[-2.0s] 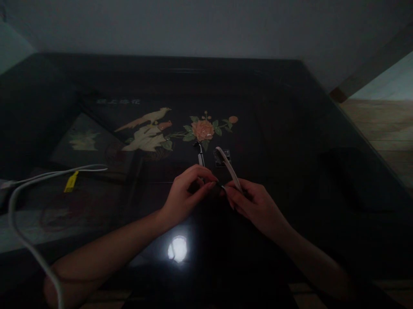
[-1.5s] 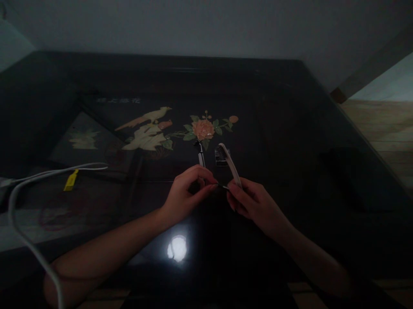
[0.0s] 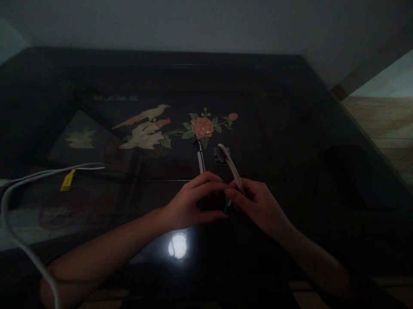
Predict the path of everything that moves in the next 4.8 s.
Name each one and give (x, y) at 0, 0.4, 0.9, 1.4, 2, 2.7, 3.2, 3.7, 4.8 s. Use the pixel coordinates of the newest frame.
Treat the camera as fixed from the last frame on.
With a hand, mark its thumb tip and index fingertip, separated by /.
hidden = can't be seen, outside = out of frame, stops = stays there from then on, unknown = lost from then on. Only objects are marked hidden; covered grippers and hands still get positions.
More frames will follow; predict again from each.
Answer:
white toothbrush: (238, 181) (238, 181) (238, 175) (230, 178) (230, 180) (230, 181) (225, 189) (230, 181) (231, 180)
small black razor cartridge: (228, 203) (224, 200) (206, 167) (201, 160) (203, 161) (202, 161) (205, 158) (203, 161) (203, 161)
left hand: (228, 220)/(233, 192) (227, 212)/(230, 186) (204, 174)/(211, 161) (199, 163)/(209, 157) stops
right hand: (221, 190)/(229, 200) (219, 194)/(225, 198) (233, 182)/(221, 171) (228, 189)/(220, 170) (228, 189)/(220, 169) (229, 190)/(221, 169) (225, 200)/(213, 179) (229, 189)/(220, 170) (229, 189)/(221, 170)

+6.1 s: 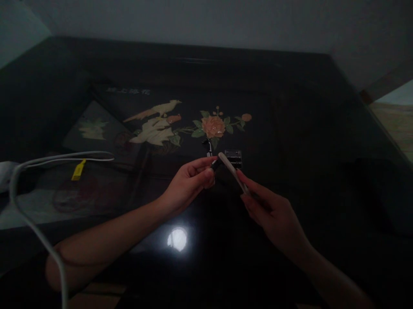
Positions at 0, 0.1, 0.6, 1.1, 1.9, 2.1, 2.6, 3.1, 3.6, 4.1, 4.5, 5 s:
white toothbrush: (243, 187) (241, 191) (240, 194) (242, 188) (244, 187) (244, 187) (243, 187) (243, 187) (237, 196) (243, 184) (238, 193) (236, 197)
right hand: (242, 195)/(234, 173) (241, 198)/(232, 175) (239, 204)/(228, 181) (241, 198)/(233, 175) (242, 196)/(234, 173) (242, 197)/(235, 174) (242, 197)/(234, 174) (242, 197)/(234, 174) (236, 207)/(224, 182) (242, 194)/(234, 172) (236, 203)/(226, 181) (234, 211)/(224, 183)

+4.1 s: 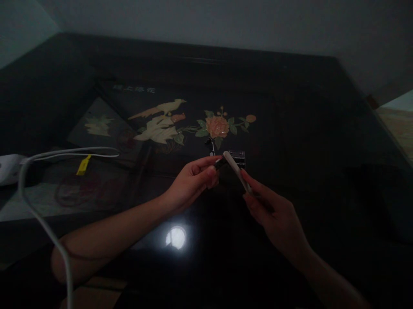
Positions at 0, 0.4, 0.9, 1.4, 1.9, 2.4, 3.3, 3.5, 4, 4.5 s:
white toothbrush: (246, 186) (241, 195) (238, 198) (246, 193) (260, 202) (260, 199) (245, 193) (242, 200) (244, 194) (242, 200)
small black razor cartridge: (220, 163) (219, 166) (223, 164) (220, 168) (238, 203) (238, 202) (221, 170) (224, 167) (220, 171) (224, 166)
left hand: (219, 166)/(227, 161) (221, 167)/(229, 161) (221, 168)/(228, 163) (220, 170)/(228, 167) (237, 213)/(245, 204) (234, 210)/(244, 203) (223, 177)/(227, 164) stops
right hand: (244, 195)/(237, 173) (239, 205)/(229, 182) (237, 212)/(228, 184) (243, 208)/(234, 181) (239, 206)/(239, 204) (242, 203)/(238, 197) (243, 202)/(234, 178) (240, 208)/(230, 183) (243, 203)/(233, 179) (239, 209)/(229, 184)

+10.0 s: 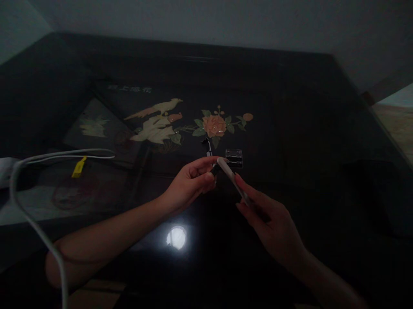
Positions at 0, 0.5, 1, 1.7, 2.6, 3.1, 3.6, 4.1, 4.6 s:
right hand: (239, 205)/(233, 176) (239, 205)/(230, 179) (239, 205)/(231, 177) (242, 199)/(235, 172) (239, 207)/(228, 180) (242, 200)/(236, 172) (237, 212)/(230, 182) (243, 199)/(236, 171) (237, 210)/(226, 183)

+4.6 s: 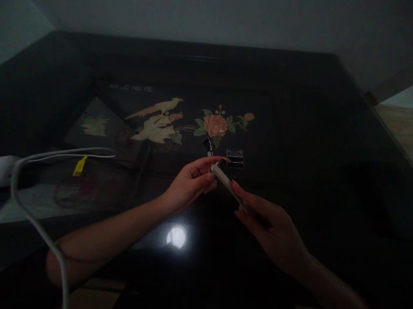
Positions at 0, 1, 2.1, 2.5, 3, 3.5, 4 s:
white toothbrush: (238, 200) (245, 192) (242, 196) (242, 198) (241, 198) (240, 200) (239, 201)
right hand: (238, 212)/(227, 184) (244, 202)/(236, 174) (240, 206)/(232, 178) (240, 209)/(233, 181) (240, 208)/(232, 181) (239, 210)/(230, 183) (238, 211)/(229, 184)

